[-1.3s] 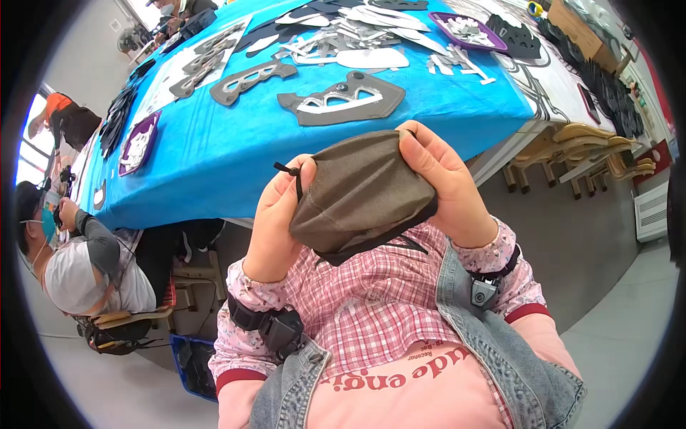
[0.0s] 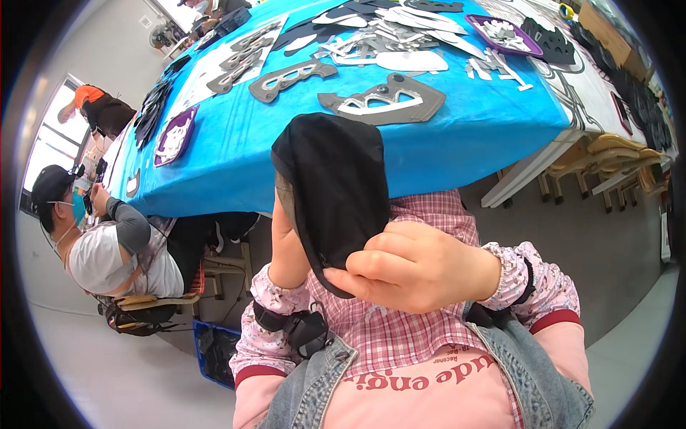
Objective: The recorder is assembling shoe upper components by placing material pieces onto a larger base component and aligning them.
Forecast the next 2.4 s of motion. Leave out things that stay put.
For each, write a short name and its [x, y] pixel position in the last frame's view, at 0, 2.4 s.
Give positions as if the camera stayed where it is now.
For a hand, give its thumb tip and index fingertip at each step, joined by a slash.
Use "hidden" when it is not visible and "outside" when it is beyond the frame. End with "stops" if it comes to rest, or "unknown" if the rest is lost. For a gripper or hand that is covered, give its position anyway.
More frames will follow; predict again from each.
black fabric face mask: [330, 195] [387, 341]
left hand: [280, 193]/[303, 156] outside
right hand: [355, 277]/[353, 268] [428, 202]/[412, 231]

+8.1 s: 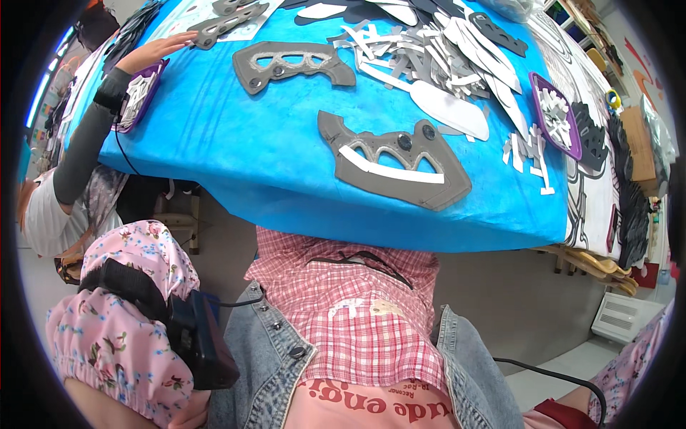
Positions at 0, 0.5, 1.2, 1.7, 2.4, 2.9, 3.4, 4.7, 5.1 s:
oval white and navy fabric piece: [450, 109] [450, 109] [450, 109] [453, 111] [469, 107] [446, 133] [443, 134] [436, 148] [427, 152]
left hand: [178, 47]/[192, 36] [78, 287]/[54, 138] [356, 208]/[361, 137] [364, 203]/[362, 128] [362, 196]/[367, 130] [359, 180]/[358, 111] [358, 195]/[359, 121] [371, 196]/[375, 117] [366, 146]/[367, 116]

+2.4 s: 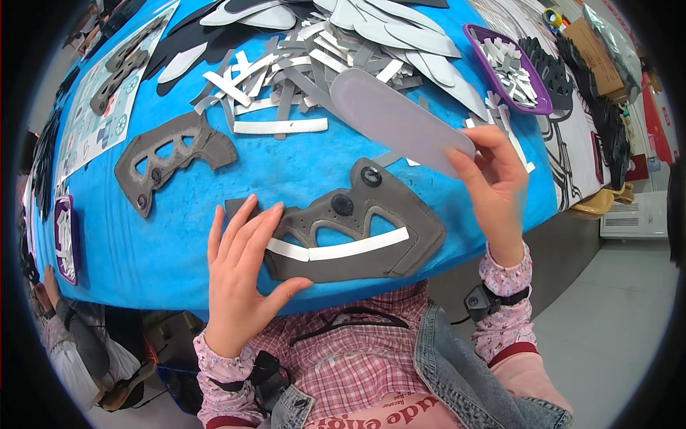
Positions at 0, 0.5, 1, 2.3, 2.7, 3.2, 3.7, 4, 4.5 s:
oval white and navy fabric piece: [401, 121] [378, 187] [374, 190] [371, 215] [361, 224] [344, 214] [346, 253] [339, 257] [340, 248]
left hand: [309, 282]/[278, 209] [295, 274]/[254, 197] [304, 282]/[263, 205] [317, 287]/[275, 203] [279, 252]/[264, 207] [259, 239]/[238, 192] [290, 291]/[278, 238] [286, 286]/[273, 235] [287, 284]/[271, 232]
right hand: [448, 159]/[453, 134] [431, 223]/[435, 218] [433, 213]/[444, 200] [441, 213]/[452, 189] [430, 213]/[428, 185] [439, 204]/[431, 172] [420, 250]/[406, 214] [410, 262]/[399, 226] [407, 255]/[399, 217]

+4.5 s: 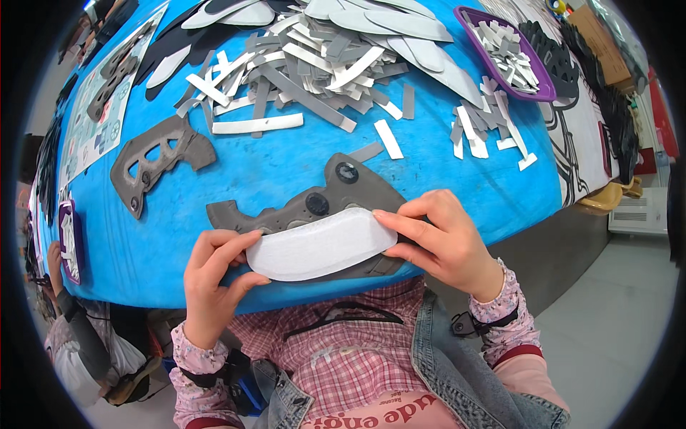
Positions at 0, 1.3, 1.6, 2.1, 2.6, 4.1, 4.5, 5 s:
oval white and navy fabric piece: [320, 247] [319, 243] [319, 242] [321, 240] [320, 237] [305, 235] [317, 234] [318, 234]
left hand: [271, 282]/[252, 231] [269, 277]/[254, 230] [269, 276]/[255, 228] [273, 269]/[254, 229] [269, 265]/[253, 233] [274, 261]/[261, 228] [325, 301]/[301, 236] [306, 299]/[289, 235]
right hand: [392, 253]/[379, 215] [388, 258]/[384, 218] [389, 250]/[382, 217] [390, 247]/[387, 217] [392, 245]/[387, 216] [338, 293]/[338, 229] [341, 296]/[342, 235] [344, 297]/[355, 229]

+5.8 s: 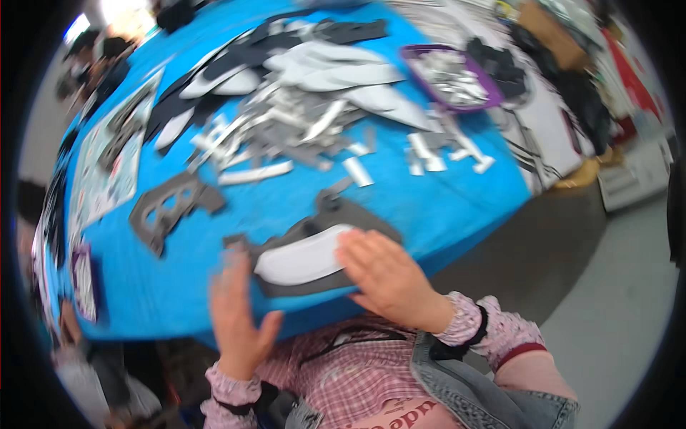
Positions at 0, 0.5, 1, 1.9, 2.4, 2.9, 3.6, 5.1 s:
dark shoe upper panel with cutouts: [319, 236] [342, 215] [514, 72] [507, 75] stops
dark shoe upper panel with cutouts: [171, 206] [171, 206] [171, 206] [171, 206] [171, 206] [171, 206] [230, 242] [313, 195]
short white and gray strip: [357, 172] [357, 172] [357, 172] [357, 172] [357, 173] [335, 215] [312, 254] [312, 254]
left hand: [280, 308]/[239, 256] [209, 273]/[184, 244] [218, 272]/[189, 244] [176, 260]/[144, 230] [160, 250]/[148, 235] [158, 249]/[147, 236] [125, 264]/[143, 249] [226, 238]/[203, 202]
right hand: [357, 293]/[343, 248] [402, 239]/[403, 208] [530, 80]/[520, 79] [386, 222]/[380, 188] [367, 191]/[368, 171] [357, 206]/[362, 203] [325, 242]/[323, 220] [369, 214]/[373, 203]

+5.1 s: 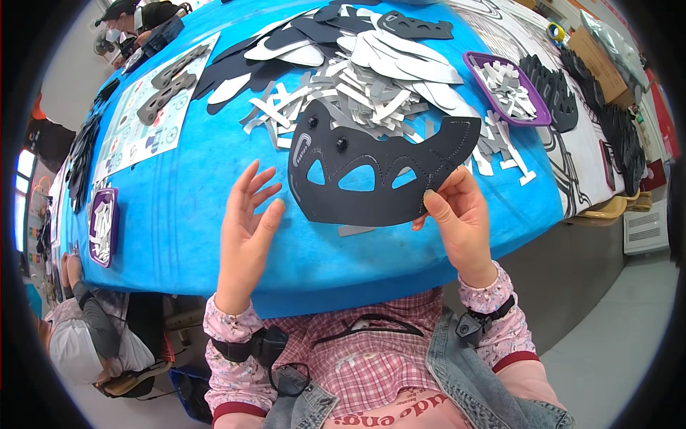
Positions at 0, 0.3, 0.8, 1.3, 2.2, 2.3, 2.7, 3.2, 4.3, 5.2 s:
dark shoe upper panel with cutouts: [370, 172] [360, 172] [328, 212] [321, 221] [322, 216] [322, 215] [321, 216] [321, 216] [315, 205] [169, 195]
long white and gray strip: [315, 142] [315, 142] [315, 142] [315, 142] [315, 142] [315, 142] [315, 142] [315, 142] [315, 142] [333, 93]
left hand: [275, 198]/[255, 159] [255, 192]/[243, 166] [263, 227]/[212, 185] [261, 252]/[255, 236] [261, 238]/[255, 225] [262, 239]/[255, 226] [261, 239]/[254, 226] [261, 237]/[254, 224] [231, 212]/[208, 176] [148, 270]/[147, 248]
right hand: [426, 197]/[430, 188] [415, 204]/[423, 186] [407, 217]/[409, 202] [390, 217]/[397, 209] [390, 222]/[396, 213] unknown

